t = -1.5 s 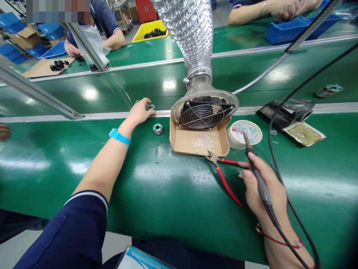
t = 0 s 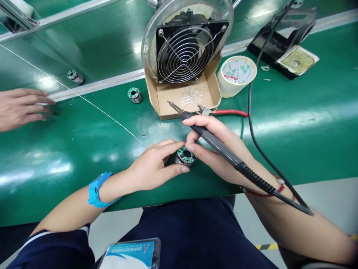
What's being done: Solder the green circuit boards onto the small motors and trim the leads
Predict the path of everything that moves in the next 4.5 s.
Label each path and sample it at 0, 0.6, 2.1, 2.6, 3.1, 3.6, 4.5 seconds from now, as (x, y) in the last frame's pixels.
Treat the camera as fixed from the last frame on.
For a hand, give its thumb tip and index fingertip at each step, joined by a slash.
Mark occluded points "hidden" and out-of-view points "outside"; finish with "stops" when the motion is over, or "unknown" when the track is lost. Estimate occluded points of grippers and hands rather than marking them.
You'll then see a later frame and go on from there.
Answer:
soldering iron: (215, 143) (199, 149) hidden hidden (262, 124) (243, 127) (241, 131)
red-handled cutters: (215, 114) (215, 114) (215, 114) (215, 114) (215, 114) (217, 124) (208, 129)
small motor with green circuit board: (186, 155) (181, 144) (180, 140) (181, 140) (181, 140) (179, 141) (175, 137)
thin silver solder wire: (81, 96) (81, 96) (99, 105) stops
left hand: (191, 168)/(193, 153) (179, 151)/(181, 137) (167, 141)/(169, 144) (175, 145)/(182, 134) (176, 148)/(180, 128) (180, 149)/(181, 135) (180, 145)/(175, 128)
right hand: (189, 146)/(183, 124) (179, 150)/(182, 124) unknown

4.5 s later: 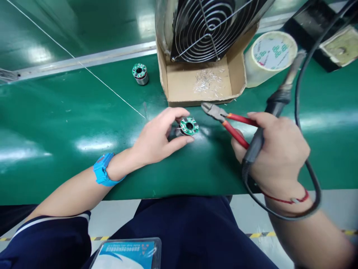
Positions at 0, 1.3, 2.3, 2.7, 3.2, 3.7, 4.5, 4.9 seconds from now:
soldering iron: (266, 127) (277, 117) (273, 156) (251, 141) (244, 148) (204, 138) (268, 158) (266, 149)
red-handled cutters: (227, 120) (228, 109) stops
small motor with green circuit board: (189, 127) (34, 9) stops
small motor with green circuit board: hidden (166, 20) (181, 139) (197, 152) (194, 152) (190, 130) stops
thin silver solder wire: (89, 71) (89, 71) (89, 71) (89, 71) (89, 71) (75, 77) (100, 64) (96, 73)
left hand: (190, 137)/(186, 116) (170, 26)/(172, 6) (190, 155)/(190, 134) (209, 173)/(208, 147) (208, 169)/(204, 147) (174, 134)/(179, 124) (175, 133)/(186, 130) (183, 137)/(192, 125)
right hand: (229, 134)/(243, 117) (258, 109)/(261, 92) (228, 140)/(236, 109) (207, 142)/(209, 105) (204, 140)/(203, 115) (195, 137)/(184, 116) (238, 150)/(234, 139) (239, 141)/(234, 133)

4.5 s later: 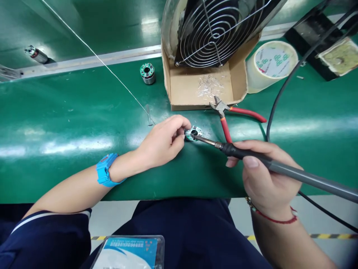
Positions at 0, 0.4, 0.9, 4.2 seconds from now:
soldering iron: (268, 164) (267, 155) (303, 119) (293, 120)
small motor with green circuit board: (194, 134) (192, 135) (193, 135) (156, 127)
thin silver solder wire: (106, 66) (101, 75) (95, 71) (95, 71)
left hand: (178, 136)/(189, 133) (185, 140)/(194, 128) (188, 144)/(194, 121) (166, 137)/(173, 121)
right hand: (240, 155)/(236, 144) (241, 147)/(236, 138) (275, 118)/(295, 84) (239, 131)/(240, 113)

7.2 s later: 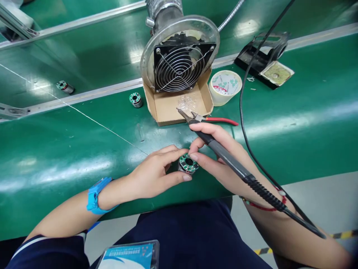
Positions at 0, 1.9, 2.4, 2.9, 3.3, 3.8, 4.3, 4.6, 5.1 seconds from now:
soldering iron: (223, 153) hidden hidden hidden (232, 130) (225, 150) (224, 153) (228, 147) (226, 150)
red-handled cutters: (207, 121) (207, 121) (207, 121) (207, 121) (209, 127) (202, 154) (198, 154) (201, 148) (198, 146)
small motor with green circuit board: (188, 164) (158, 147) (160, 149) (162, 149) (163, 148) (165, 151) (165, 148) (163, 145) (162, 145)
thin silver solder wire: (87, 117) (111, 112) (109, 117) (104, 113) stops
left hand: (194, 178)/(197, 159) (168, 147)/(177, 142) (174, 151)/(181, 139) (175, 152)/(181, 136) (180, 153)/(178, 141) (181, 156)/(177, 143) (180, 154)/(176, 141) (179, 152)/(175, 139) (179, 151)/(175, 138)

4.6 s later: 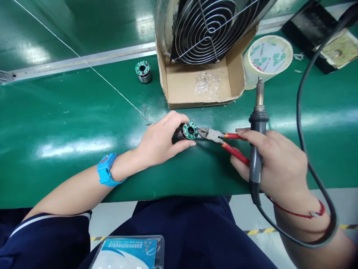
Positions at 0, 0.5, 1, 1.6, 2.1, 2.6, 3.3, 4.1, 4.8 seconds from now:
soldering iron: (257, 142) (252, 145) (267, 115) (272, 123) (279, 144) (278, 146) (256, 151) (202, 142) (269, 157)
red-handled cutters: (224, 140) (220, 137) (231, 112) stops
small motor with green circuit board: (189, 132) (188, 131) outside outside outside outside outside outside hidden
small motor with green circuit board: (144, 72) (144, 72) (144, 72) (142, 76) (162, 125) (207, 150) (202, 157) (188, 133) (188, 129)
thin silver solder wire: (89, 66) (89, 66) (89, 66) (89, 66) (89, 66) (89, 66) (89, 66) (68, 67) (82, 64)
left hand: (190, 141)/(187, 126) (190, 140)/(187, 124) (125, 21)/(113, 23) (146, 87)/(144, 67) (166, 133)/(169, 117) (204, 165)/(215, 141) (201, 168)/(213, 148) (176, 148)/(180, 102) (172, 131)/(173, 134)
right hand: (229, 152)/(233, 134) (228, 148)/(234, 132) (233, 122)/(245, 102) (251, 115)/(263, 89) (242, 135)/(261, 109) (221, 142)/(229, 102) (214, 142)/(208, 121) (185, 141)/(180, 122) (239, 148)/(236, 134)

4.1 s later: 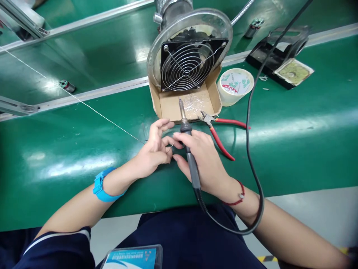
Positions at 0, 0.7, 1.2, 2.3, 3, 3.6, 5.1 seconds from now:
soldering iron: (190, 153) (240, 162) (234, 159) hidden (239, 128) (226, 148) (257, 133)
red-handled cutters: (215, 126) (215, 126) (215, 126) (215, 126) (215, 126) (206, 154) (207, 126)
small motor with green circuit board: (180, 146) (180, 143) (181, 143) (182, 143) (179, 144) (184, 148) (175, 140)
thin silver solder wire: (89, 108) (98, 103) (104, 109) stops
left hand: (169, 159)/(170, 122) (167, 145)/(168, 148) (167, 145)/(169, 148) (174, 150)/(179, 133) (177, 150)/(181, 137) (184, 157)/(183, 143) (176, 151)/(175, 128)
right hand: (177, 153)/(171, 138) (219, 157)/(215, 145) (218, 155)/(214, 147) unknown

